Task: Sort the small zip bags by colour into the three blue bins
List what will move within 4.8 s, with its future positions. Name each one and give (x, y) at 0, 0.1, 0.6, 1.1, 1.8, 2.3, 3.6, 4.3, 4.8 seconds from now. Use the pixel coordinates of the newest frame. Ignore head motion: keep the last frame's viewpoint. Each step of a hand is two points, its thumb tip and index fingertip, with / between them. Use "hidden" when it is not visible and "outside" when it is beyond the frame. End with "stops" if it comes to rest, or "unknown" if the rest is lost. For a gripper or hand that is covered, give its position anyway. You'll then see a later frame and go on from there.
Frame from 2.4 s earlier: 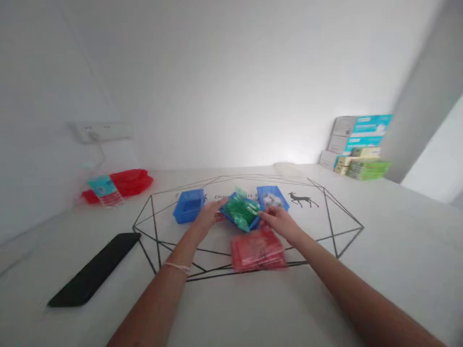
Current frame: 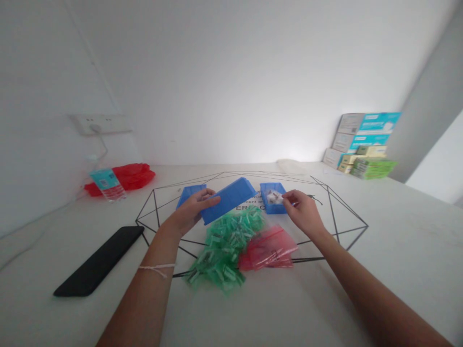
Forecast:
blue plastic bin: (229, 200) (229, 195) (225, 185) (231, 194) stops
blue plastic bin: (274, 198) (274, 198) (274, 198) (275, 197) (271, 193) (258, 209) (293, 185) (294, 194) (276, 197)
bunch of clear zip bags: (274, 197) (274, 197) (274, 197) (276, 197) (272, 194) (260, 213) (252, 227) stops
left hand: (222, 197)/(217, 196) (220, 189)/(220, 193) (218, 184)/(228, 190) (233, 214)/(230, 216) (243, 215)/(241, 217) (228, 186)/(233, 199) (228, 191)/(227, 193) (226, 193)/(222, 195) (227, 202)/(228, 196)
right hand: (285, 200)/(282, 199) (288, 197)/(290, 195) (285, 200)/(289, 208) (290, 200)/(291, 204) (290, 194)/(288, 191) (278, 209)/(273, 196) (309, 182)/(298, 189) (300, 190)/(303, 198) (286, 199)/(289, 206)

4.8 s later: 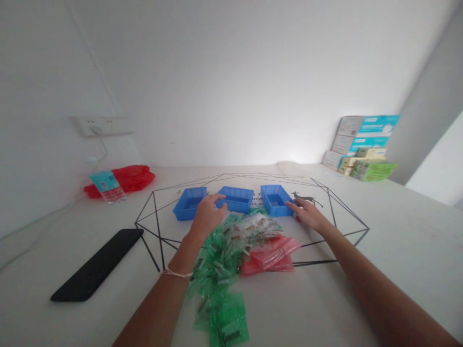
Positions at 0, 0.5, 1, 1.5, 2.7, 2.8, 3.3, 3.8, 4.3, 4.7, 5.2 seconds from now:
blue plastic bin: (190, 202) (190, 202) (190, 202) (190, 202) (206, 197) (207, 197) (208, 196) (206, 197) stops
pink zip bag: hidden hidden hidden hidden hidden hidden hidden hidden (275, 250) (277, 244) (257, 215)
left hand: (228, 204)/(229, 198) (238, 209)/(232, 202) (231, 208)/(231, 205) (228, 206)/(228, 198) (227, 208)/(233, 208) (228, 208)/(233, 207) (213, 208)/(217, 202) (213, 209)/(216, 204) (241, 206)/(239, 210) (271, 246)/(269, 245) (252, 202)/(250, 206)
right hand: (287, 202)/(290, 209) (296, 202)/(294, 207) (303, 201)/(299, 201) (294, 202)/(292, 206) (296, 203)/(296, 212) (295, 203)/(295, 212) (295, 202)/(295, 210) (295, 202)/(295, 210) (293, 200)/(293, 211) (293, 199)/(293, 211) (268, 210)/(273, 221)

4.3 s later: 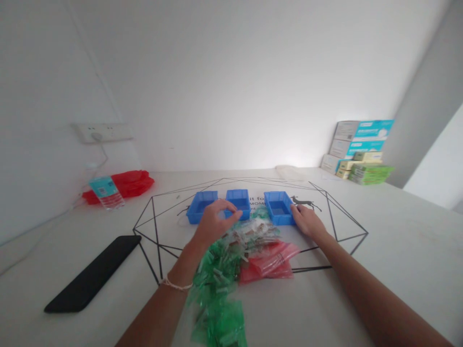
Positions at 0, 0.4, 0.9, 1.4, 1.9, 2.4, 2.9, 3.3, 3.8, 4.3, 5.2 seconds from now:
pink zip bag: (273, 256) (275, 250) (255, 221) (257, 222) (254, 223) (252, 223) (250, 223) (199, 196) (203, 204) stops
pink zip bag: hidden hidden hidden hidden hidden hidden hidden hidden (268, 258) (273, 255) (258, 237)
left hand: (239, 212)/(237, 215) (268, 252)/(267, 251) (250, 208)/(248, 211) (250, 215)/(247, 219) (248, 214)/(246, 220) (239, 226)/(241, 220) (247, 216)/(241, 204) (197, 198)/(194, 195) (206, 206)/(205, 210) (214, 206)/(210, 208) (257, 227)/(256, 223)
right hand: (291, 205)/(292, 216) (291, 204)/(292, 216) (266, 216)/(270, 227) (265, 210)/(269, 229) (264, 217)/(273, 230) (264, 222)/(260, 217) (263, 214)/(274, 229) (264, 212)/(265, 225) (264, 215)/(269, 229) (271, 264)/(272, 266) (291, 195)/(275, 220)

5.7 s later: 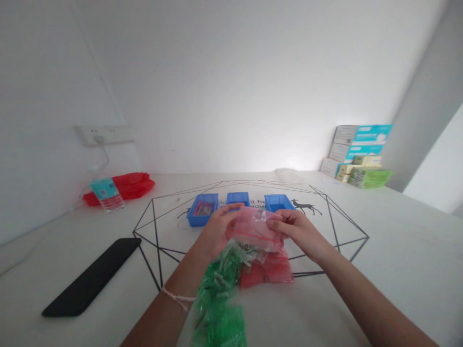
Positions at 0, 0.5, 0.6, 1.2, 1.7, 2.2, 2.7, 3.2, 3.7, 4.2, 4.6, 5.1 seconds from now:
pink zip bag: (255, 228) (254, 218) (258, 223) (258, 222) (257, 224) (254, 222) (222, 202) (206, 207) stops
pink zip bag: hidden hidden hidden hidden hidden hidden hidden (271, 264) (275, 262) (263, 229) (260, 219) (263, 229)
left hand: (243, 209)/(241, 206) (263, 224)/(261, 219) (258, 217)/(256, 215) (254, 221)/(251, 220) (251, 219)/(248, 221) (250, 225)/(246, 219) (218, 201)/(216, 196) (202, 205)/(203, 205) (212, 207)/(209, 209) (255, 226)/(257, 215) (260, 224)/(253, 225) (257, 224)/(255, 221)
right hand: (267, 220)/(275, 228) (263, 215)/(261, 221) (268, 210)/(272, 209) (266, 217)/(270, 224) (263, 221)/(263, 225) (264, 222)/(266, 221) (267, 213)/(269, 213) (262, 221)/(265, 223) (277, 272)/(272, 276) (273, 210)/(276, 214) (267, 215)/(263, 221) (273, 208)/(265, 219)

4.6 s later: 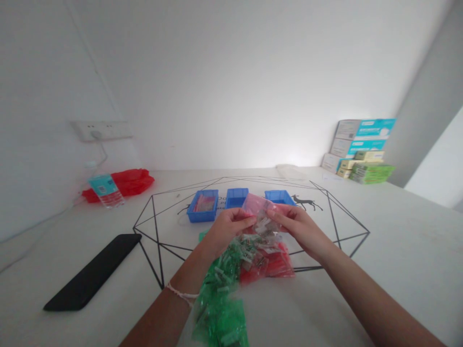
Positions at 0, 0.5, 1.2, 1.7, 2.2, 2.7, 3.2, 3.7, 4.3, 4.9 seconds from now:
pink zip bag: (260, 215) (263, 224) (257, 218) (266, 222) (263, 225) (256, 225) (251, 221) (250, 217) (207, 193) (206, 202)
left hand: (261, 219)/(253, 221) (258, 220)/(256, 216) (252, 213)/(250, 214) (259, 226)/(256, 223) (257, 220)/(256, 221) (254, 219)/(252, 221) (250, 222)/(246, 213) (245, 217)/(243, 212) (202, 195)/(194, 188) (209, 203)/(208, 207)
right hand: (268, 211)/(263, 216) (274, 203)/(266, 214) (271, 224)/(261, 206) (274, 212)/(265, 214) (271, 214)/(265, 213) (265, 221)/(269, 229) (266, 216)/(267, 218) (261, 217)/(268, 219) (258, 216)/(266, 224) (266, 243)/(277, 243)

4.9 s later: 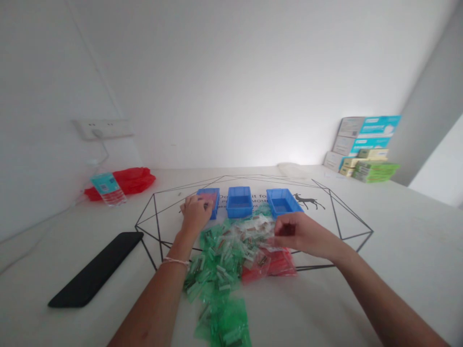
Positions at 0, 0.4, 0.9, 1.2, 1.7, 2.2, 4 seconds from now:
pink zip bag: (273, 260) (271, 259) (274, 220) (267, 234) (260, 232) (264, 224) (258, 223)
left hand: (211, 202)/(209, 205) (210, 200)/(210, 203) (252, 206)/(263, 219) (266, 232)/(266, 222) (260, 223)/(263, 215) (249, 207)/(254, 206) (251, 215)/(247, 220)
right hand: (269, 242)/(279, 242) (277, 261)/(275, 266) (285, 196)/(289, 201) (295, 191)/(288, 219) (269, 233)/(262, 224) (272, 207)/(280, 216) (268, 216)/(270, 222)

